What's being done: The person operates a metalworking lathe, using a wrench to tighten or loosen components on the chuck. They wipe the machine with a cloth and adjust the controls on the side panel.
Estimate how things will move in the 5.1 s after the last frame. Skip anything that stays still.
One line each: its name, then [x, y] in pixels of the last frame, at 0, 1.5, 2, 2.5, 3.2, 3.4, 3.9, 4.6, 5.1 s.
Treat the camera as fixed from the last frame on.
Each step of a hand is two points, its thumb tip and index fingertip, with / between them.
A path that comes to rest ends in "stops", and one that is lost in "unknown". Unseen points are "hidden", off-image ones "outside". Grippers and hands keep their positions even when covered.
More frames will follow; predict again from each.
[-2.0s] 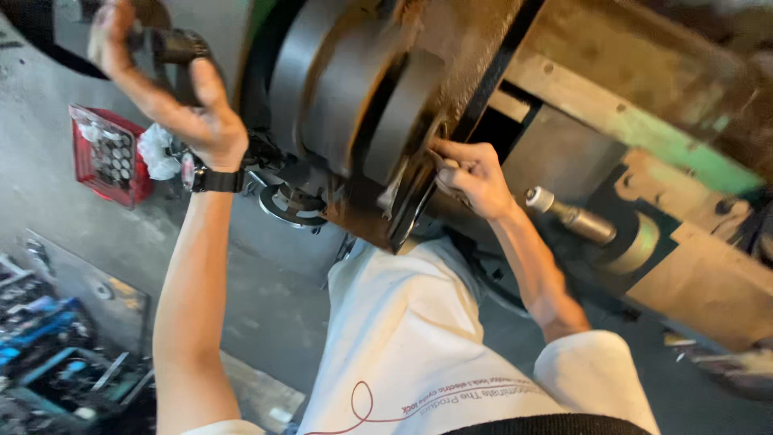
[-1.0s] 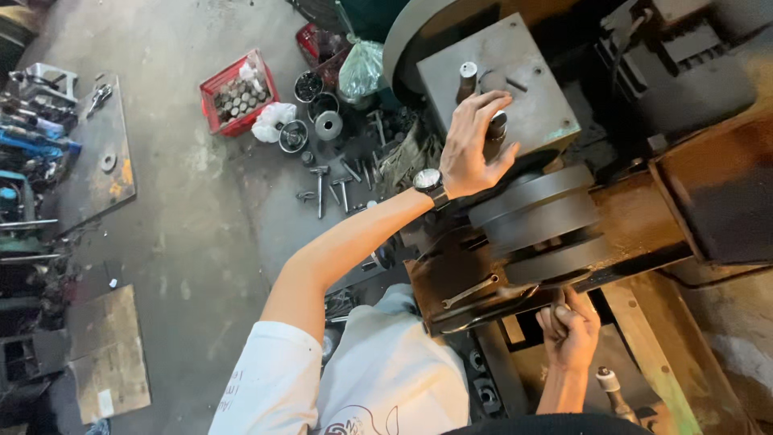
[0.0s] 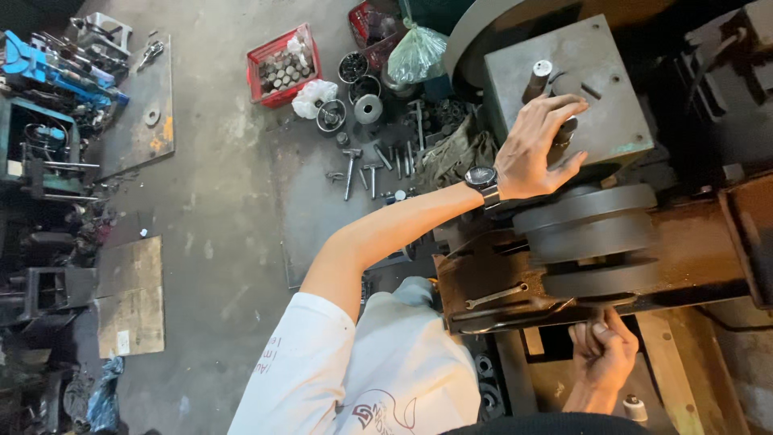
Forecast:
right hand: [591, 331]/[595, 333] [592, 328]/[589, 309] [590, 327]/[600, 328] [591, 328]/[589, 298] [588, 329]/[584, 300] [590, 329]/[585, 304] [590, 329]/[585, 319] [590, 331]/[586, 311] [588, 329]/[593, 295]

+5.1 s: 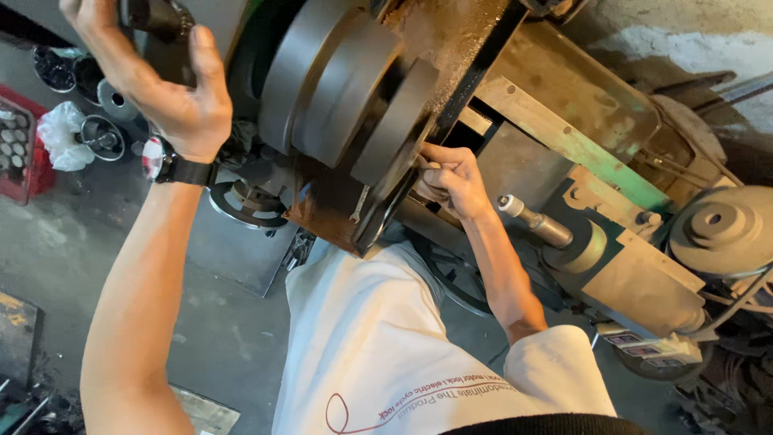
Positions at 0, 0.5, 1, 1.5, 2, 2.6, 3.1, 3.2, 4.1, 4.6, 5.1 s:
silver combination wrench: [359, 203] [359, 203] [359, 203] [359, 203] [359, 203] [359, 203] [359, 203] [359, 203] [359, 203] [382, 173] [381, 218]
thin dark metal scraper tool: [429, 164] [429, 164] [429, 163] [429, 164] [431, 163] [526, 284] [611, 324] [614, 352] [395, 200] hidden hidden
left hand: [202, 38]/outside [207, 37]/outside [191, 36]/[100, 20] [197, 35]/[98, 20] [211, 37]/outside [188, 3]/outside outside outside outside outside outside
right hand: [425, 179]/[403, 146] [426, 180]/[405, 146] [423, 177]/[413, 155] [423, 176]/[408, 148] [424, 177]/[405, 146] [520, 289]/[515, 281] [608, 325]/[625, 327] [616, 342]/[623, 341] [424, 237]/[425, 231] [381, 171]/[395, 176] [389, 211]/[386, 216]

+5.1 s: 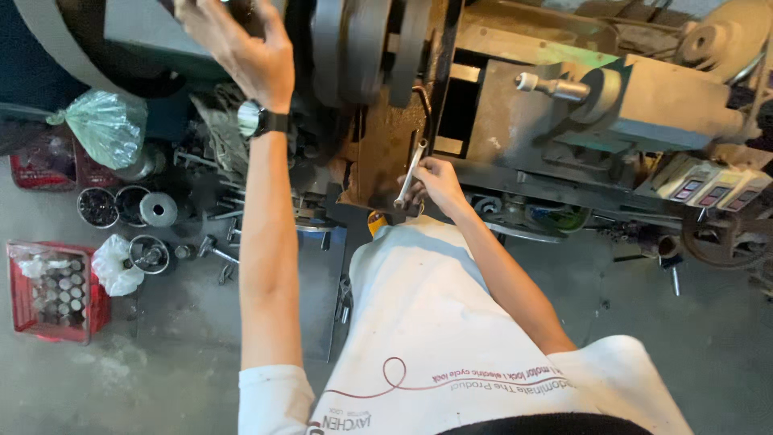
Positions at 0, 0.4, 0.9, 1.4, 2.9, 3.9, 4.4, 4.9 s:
silver combination wrench: [411, 173] [453, 174] [434, 172] [429, 129] [435, 96] [425, 98] [405, 157] [405, 157]
round steel lathe chuck: [367, 51] [372, 39] [361, 40] [359, 43] [356, 35] [359, 36] [357, 39] [345, 37]
left hand: outside outside outside outside [335, 68]/[301, 41] [433, 38]/[427, 26] [431, 35]/[426, 21] [424, 39]/[418, 28]
right hand: [415, 171]/[414, 177] [449, 173]/[440, 169] [435, 172]/[426, 158] [427, 135]/[426, 104] [427, 97]/[431, 81] [424, 108]/[420, 81] [436, 102]/[438, 63] [420, 89]/[425, 51]

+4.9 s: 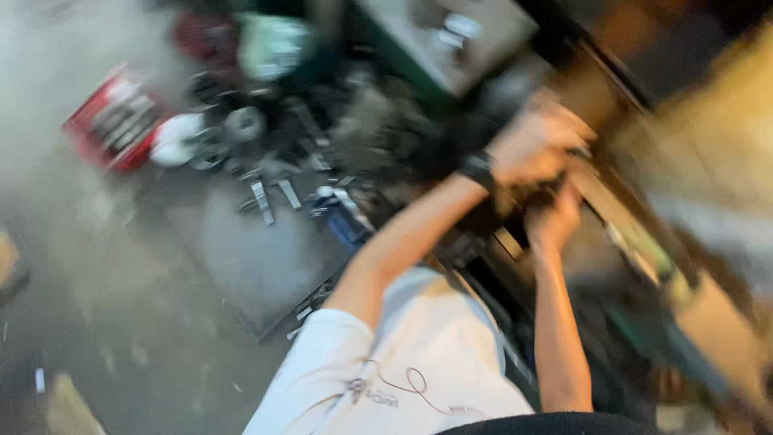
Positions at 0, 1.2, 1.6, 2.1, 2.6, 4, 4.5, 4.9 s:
round steel lathe chuck: [522, 121] [525, 129] [526, 126] [527, 127] [528, 116] [535, 119] stops
left hand: [583, 163]/[585, 153] [588, 170]/[594, 152] [587, 170]/[597, 146] [591, 170]/[600, 148] [596, 166]/[608, 138] [573, 166]/[577, 158] [582, 166]/[588, 155] [581, 166]/[593, 154]
right hand: [539, 193]/[565, 172] [565, 186]/[570, 181] [581, 171]/[589, 166] [558, 183]/[559, 187] [556, 191]/[573, 178] [555, 187]/[571, 179] [567, 183]/[572, 183] [566, 187]/[569, 182]

